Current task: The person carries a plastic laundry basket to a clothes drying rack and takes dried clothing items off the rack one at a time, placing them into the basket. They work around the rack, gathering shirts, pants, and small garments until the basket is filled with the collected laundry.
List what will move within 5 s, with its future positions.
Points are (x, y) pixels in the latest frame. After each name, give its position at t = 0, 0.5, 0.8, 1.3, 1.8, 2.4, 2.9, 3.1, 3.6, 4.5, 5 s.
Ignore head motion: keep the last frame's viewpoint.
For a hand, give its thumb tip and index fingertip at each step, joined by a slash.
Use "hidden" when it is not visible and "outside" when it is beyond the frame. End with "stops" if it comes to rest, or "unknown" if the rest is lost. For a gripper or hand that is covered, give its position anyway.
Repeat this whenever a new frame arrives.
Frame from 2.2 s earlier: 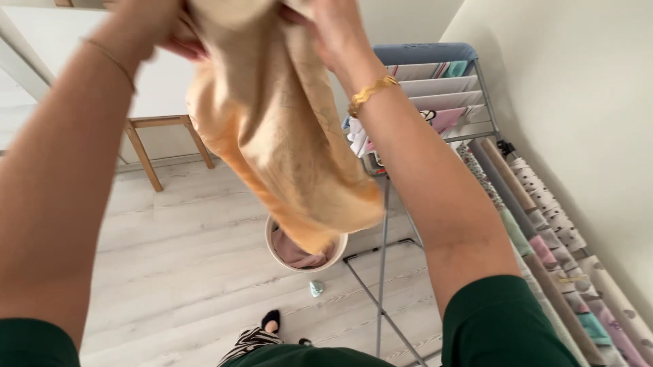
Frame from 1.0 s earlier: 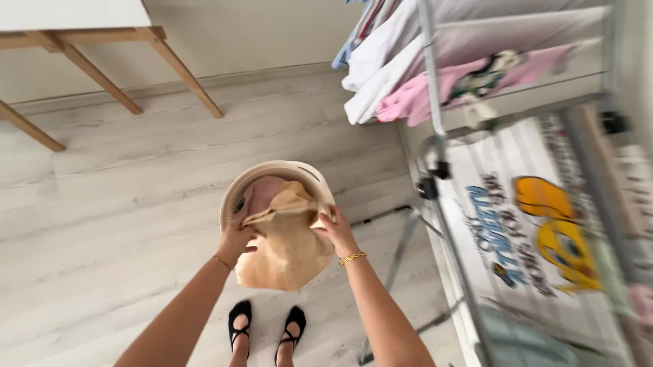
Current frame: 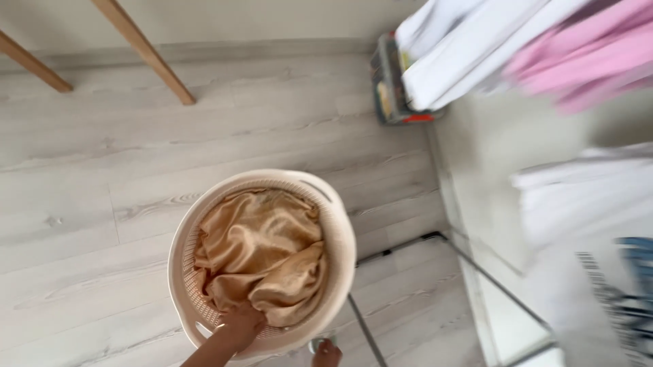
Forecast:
peach satin cloth: (261, 255) (269, 281) stops
small mint sock: (320, 345) (279, 235) (279, 235) (279, 235) (279, 235) (279, 235) (279, 235) (279, 235) (279, 235) (279, 235) hidden
pale blue-green pants: outside outside outside outside outside (625, 360) outside outside outside hidden hidden
left hand: (265, 325)/(265, 318) (292, 323)/(304, 304) outside/(515, 328) outside outside outside outside unknown
right hand: (303, 356)/(304, 344) (330, 356)/(338, 320) unknown

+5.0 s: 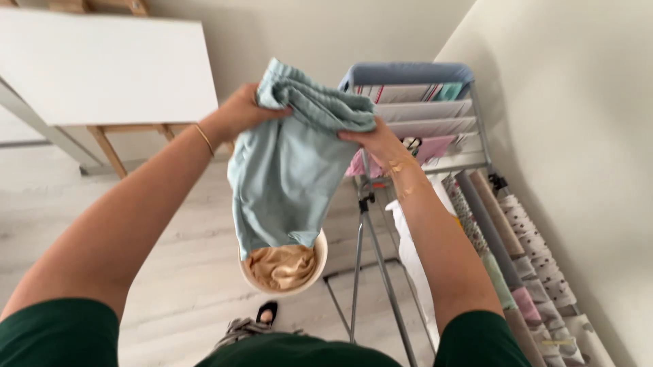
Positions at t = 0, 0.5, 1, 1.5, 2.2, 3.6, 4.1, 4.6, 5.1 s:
pale blue-green pants: (291, 163) (286, 210) (305, 257) stops
small mint green garment: (498, 280) (498, 280) (498, 280) (498, 280) (490, 273) (437, 211) hidden hidden hidden
small floral garment: (465, 214) (465, 214) (465, 214) (465, 214) (464, 229) (490, 207) (420, 226) (425, 222) (347, 178)
grey garment: (490, 229) (490, 229) (490, 229) (490, 229) (490, 229) (508, 221) (514, 194) (471, 234) (320, 212)
left hand: (289, 114)/(292, 101) (253, 230)/(255, 216) (334, 183)/(335, 182) (453, 222)/(463, 220) (463, 210)/(460, 211) (460, 206)/(452, 200) (454, 181)/(461, 196) (481, 189)/(486, 192) (304, 201)/(303, 198)
right hand: (341, 138)/(340, 111) (303, 244)/(309, 231) (376, 209)/(374, 206) (486, 296)/(492, 300) (506, 276)/(508, 280) (541, 221)/(544, 221) (509, 235)/(508, 246) (476, 191)/(486, 174) (545, 202)/(543, 194)

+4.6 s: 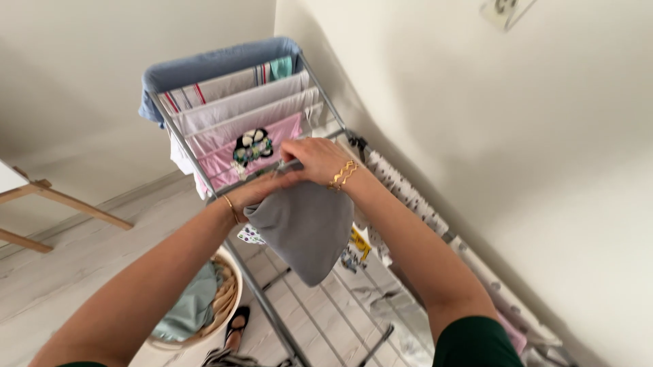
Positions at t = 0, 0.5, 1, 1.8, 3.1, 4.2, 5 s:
small floral garment: (251, 234) (193, 200) hidden hidden hidden hidden hidden
grey garment: (304, 226) (167, 254) (187, 271) (208, 297) stops
beige garment: (360, 164) (360, 164) (360, 164) (399, 165) (365, 243) (181, 271) (207, 277)
white and grey socks: (415, 227) (415, 227) (415, 227) (415, 227) (430, 235) (150, 220) (207, 282)
left hand: (294, 177)/(307, 175) (136, 252)/(141, 246) (165, 254)/(163, 256) (391, 151)/(412, 117) (426, 237)/(428, 227) (156, 229)/(141, 221) (181, 188)/(183, 189)
right hand: (288, 182)/(293, 159) (368, 163)/(368, 155) (398, 188)/(404, 186) (418, 146)/(416, 143) (442, 237)/(441, 237) (371, 202)/(365, 196) (469, 244)/(465, 235)

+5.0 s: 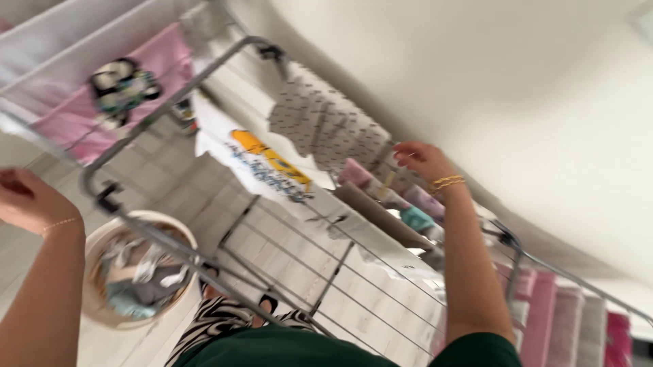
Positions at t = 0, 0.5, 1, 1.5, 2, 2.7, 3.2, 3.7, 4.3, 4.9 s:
pink and white socks: (357, 173) (364, 181) (358, 180) (349, 164) (321, 166) (97, 240) (138, 277) stops
left hand: (26, 183)/(31, 183) (373, 180)/(381, 173) (368, 172)/(368, 172) (356, 146)/(359, 145) (324, 138)/(330, 137) (25, 268)/(21, 248) (49, 229)/(24, 225) (17, 108)/(21, 93) (39, 100)/(33, 102) (47, 91)/(39, 95)
right hand: (400, 158)/(396, 148) (384, 173)/(387, 171) (423, 181)/(424, 179) (407, 184)/(413, 179) (335, 147)/(339, 146) (225, 125)/(229, 143) (171, 96)/(176, 112) (63, 69)/(73, 68) (147, 29)/(149, 22) outside

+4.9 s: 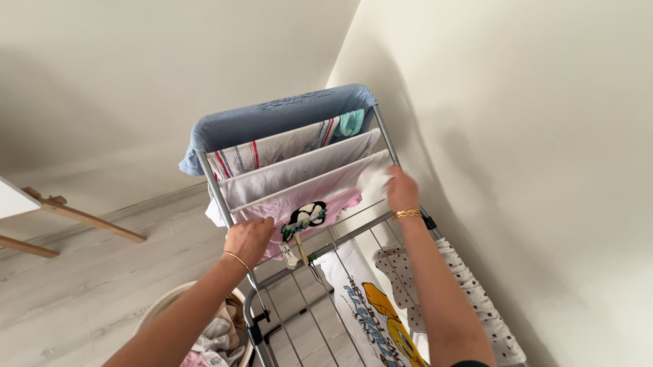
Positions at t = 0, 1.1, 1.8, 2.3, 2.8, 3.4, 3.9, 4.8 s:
pink cartoon shirt and white garments: (304, 216) (326, 200) (316, 182) (332, 182) (357, 220) (301, 249) (170, 364) (200, 308)
left hand: (272, 230)/(265, 230) (277, 202)/(283, 197) (269, 168)/(270, 164) (298, 198)/(298, 183) (350, 309)/(338, 260) (258, 320)/(256, 307) outside (68, 358)/(84, 354)
right hand: (397, 176)/(395, 167) (361, 163)/(360, 163) (353, 144)/(351, 142) (401, 170)/(386, 160) (476, 223)/(457, 204) (364, 249)/(383, 232) outside (199, 328)/(191, 332)

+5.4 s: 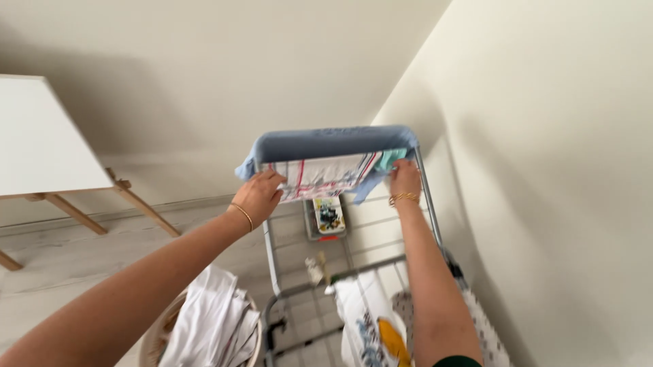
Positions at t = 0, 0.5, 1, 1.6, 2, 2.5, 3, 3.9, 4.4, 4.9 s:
blue shirt, striped towel and teal sock: (329, 163) (328, 161) (333, 159) (336, 160) (336, 91) (179, 208) (203, 323) (226, 344) stops
left hand: (280, 194)/(283, 187) (301, 162)/(294, 162) (298, 144)/(299, 143) (297, 137)/(298, 133) (274, 15)/(268, 22) (97, 79)/(133, 101) (159, 297)/(170, 300) (231, 342)/(241, 347) outside outside
right hand: (389, 170)/(392, 165) (405, 147)/(402, 140) (373, 147)/(376, 141) (388, 125)/(388, 126) (411, 48)/(419, 40) (118, 103)/(119, 110) (183, 296)/(195, 286) outside outside outside

